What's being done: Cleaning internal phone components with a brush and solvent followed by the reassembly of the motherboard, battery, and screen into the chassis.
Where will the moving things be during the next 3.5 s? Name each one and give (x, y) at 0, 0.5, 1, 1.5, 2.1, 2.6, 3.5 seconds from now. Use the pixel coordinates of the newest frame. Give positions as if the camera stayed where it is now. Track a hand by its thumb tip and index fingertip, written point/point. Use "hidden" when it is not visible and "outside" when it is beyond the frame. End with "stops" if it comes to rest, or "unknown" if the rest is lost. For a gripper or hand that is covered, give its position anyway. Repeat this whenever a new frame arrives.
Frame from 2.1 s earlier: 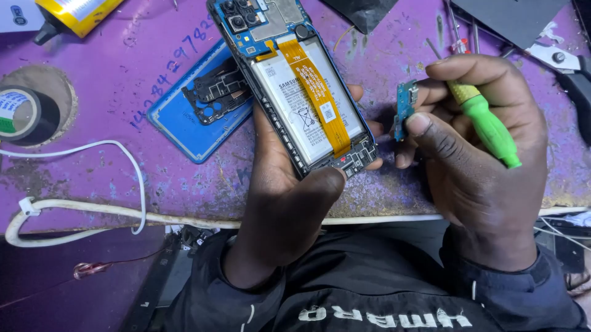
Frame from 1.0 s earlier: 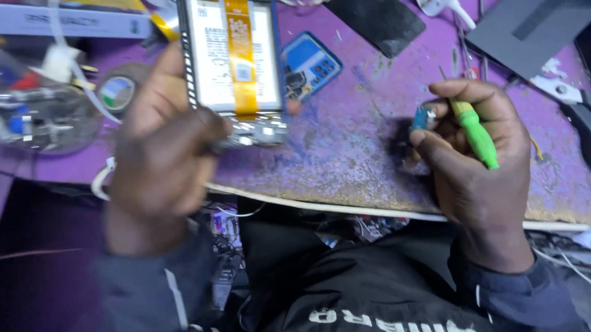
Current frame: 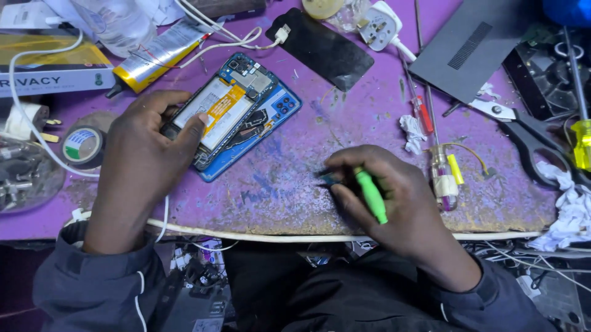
small blue circuit board: (327, 179) (320, 193) (326, 193) (335, 194) (336, 190) (334, 189) (324, 180)
small green screwdriver: (368, 189) (353, 201) (376, 206) (378, 204) (376, 195) (373, 196) (548, 281)
left hand: (200, 119)/(187, 98) (203, 126)/(190, 101) (301, 207)/(289, 163) (336, 206)/(330, 188) (330, 204)/(323, 191) (327, 199)/(321, 189) (317, 195)/(312, 185)
right hand: (336, 187)/(329, 167) (331, 196)/(315, 184) (344, 200)/(335, 185) (346, 197)/(341, 182) (345, 195)/(345, 170) (343, 193)/(343, 169) (501, 324)/(486, 277)

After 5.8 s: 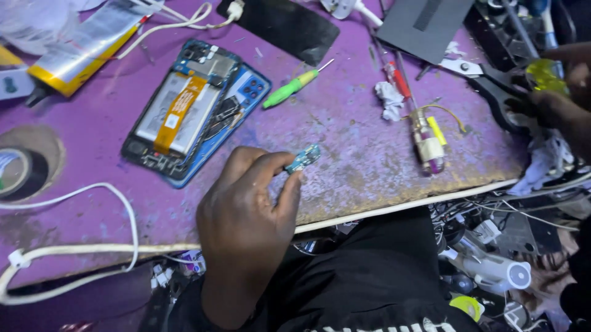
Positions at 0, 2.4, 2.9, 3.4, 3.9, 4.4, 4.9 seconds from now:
yellow-handled screwdriver: (543, 74) (481, 81) stops
blue and white toothbrush: (547, 32) (450, 189) (467, 210) (460, 206) (433, 195) (376, 237) (418, 221)
clear plastic bottle with white cap: (39, 20) (39, 20) (56, 102) (70, 170) (221, 186) (203, 168) (139, 141)
right hand: (529, 91)/(549, 52) (456, 195)/(433, 175) (470, 210)/(450, 179) (451, 212)/(451, 184) (429, 199)/(413, 168) (373, 221)/(340, 182) (391, 225)/(358, 172)

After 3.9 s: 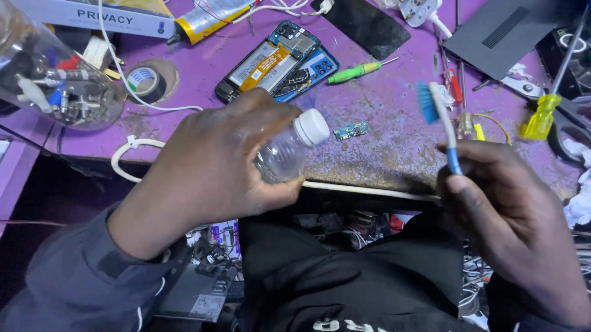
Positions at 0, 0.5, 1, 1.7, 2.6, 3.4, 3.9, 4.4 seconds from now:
blue and white toothbrush: (452, 157) (389, 173) (405, 171) (406, 175) (407, 180) (408, 175) (401, 168) (404, 171)
clear plastic bottle with white cap: (272, 155) (264, 139) (231, 100) (219, 98) (210, 99) (252, 73) (231, 66) (200, 56)
left hand: (300, 182)/(300, 116) (301, 176)/(307, 123) (312, 142)/(333, 100) (317, 142)/(321, 106) (303, 151)/(320, 108) (313, 107)/(315, 57) unknown
right hand: (454, 183)/(447, 155) (397, 187)/(377, 151) (412, 193)/(396, 148) (413, 194)/(391, 150) (413, 198)/(390, 153) (413, 192)/(394, 147) (408, 183)/(389, 140) (413, 188)/(397, 142)

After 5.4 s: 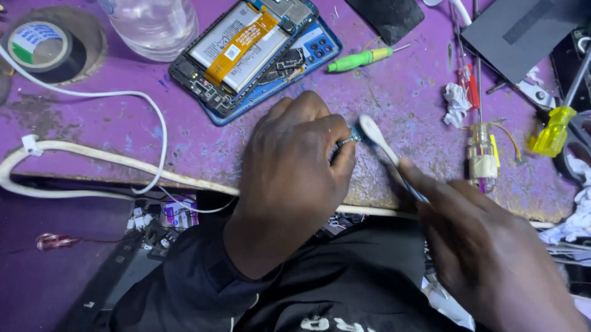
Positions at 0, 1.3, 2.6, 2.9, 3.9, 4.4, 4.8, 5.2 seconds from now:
small blue circuit board: (349, 138) (357, 136) (359, 133) (353, 134) (358, 130) (360, 137) stops
blue and white toothbrush: (406, 175) (407, 176) (453, 190) (403, 172) (456, 196) (452, 192) (446, 194) (428, 198)
left hand: (347, 140)/(336, 151) (345, 139)/(336, 151) (347, 141)/(337, 152) (348, 142)/(337, 151) (347, 141)/(338, 148) (351, 147)/(350, 135) stops
right hand: (431, 223)/(405, 164) (427, 218)/(403, 161) (469, 231)/(449, 172) (427, 221)/(403, 159) (472, 233)/(450, 185) (464, 223)/(455, 177) (458, 224)/(447, 183) (442, 232)/(429, 178)

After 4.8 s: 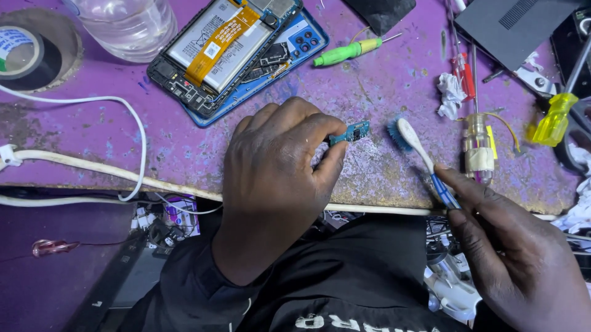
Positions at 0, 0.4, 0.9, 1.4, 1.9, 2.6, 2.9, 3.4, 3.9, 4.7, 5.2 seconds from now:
small blue circuit board: (350, 133) (350, 132) (347, 132) (347, 129) (347, 130) (348, 131) (346, 129) (352, 129) (401, 159) (411, 151) (411, 152)
blue and white toothbrush: (442, 190) (424, 195) (396, 178) (401, 188) (392, 162) (396, 170) (396, 166) (446, 194) (435, 140) (439, 136) (440, 136)
left hand: (341, 144)/(340, 134) (344, 139)/(341, 133) (344, 143)/(331, 148) (337, 140)/(329, 152) (335, 143)/(332, 151) (336, 140)/(331, 150) (336, 141)/(331, 150) (345, 145)/(336, 140) (400, 168)/(403, 153) (408, 144)/(410, 126) (409, 144)/(407, 126)
right hand: (455, 221)/(443, 179) (438, 230)/(424, 175) (415, 224)/(394, 162) (420, 232)/(397, 166) (419, 211)/(390, 147) (422, 216)/(391, 154) (423, 213)/(393, 150) (462, 222)/(434, 178) (436, 160)/(424, 152) (431, 167)/(424, 144) (430, 164)/(419, 145)

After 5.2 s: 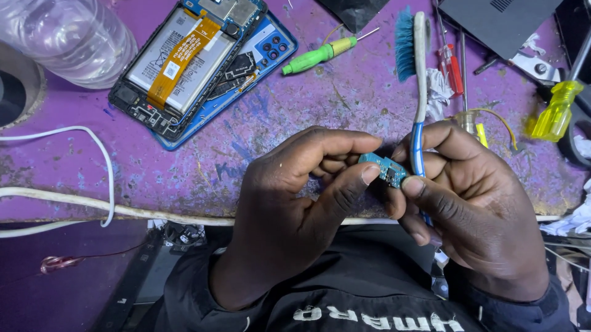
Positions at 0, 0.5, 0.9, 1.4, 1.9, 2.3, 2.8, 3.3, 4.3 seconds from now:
small blue circuit board: (382, 170) (382, 168) (381, 169) (381, 173) (373, 164) (359, 161) (346, 159) (353, 165) (358, 165)
blue and white toothbrush: (417, 148) (417, 150) (417, 151) (418, 154) (420, 166) (471, 196) (426, 186) (468, 203) (473, 205)
left hand: (370, 171)/(375, 144) (369, 172)/(378, 139) (374, 184)/(383, 146) (370, 184)/(379, 156) (364, 178)/(369, 145) (352, 178)/(359, 146) (342, 172)/(353, 148) (339, 170)/(349, 146) (345, 172)/(354, 140)
right hand: (407, 179)/(397, 157) (407, 181)/(402, 156) (405, 182)/(404, 158) (402, 183)/(399, 158) (430, 189)/(425, 171) (474, 211)/(471, 192) (433, 203)/(435, 192) (474, 216)/(468, 198) (487, 218)/(465, 211)

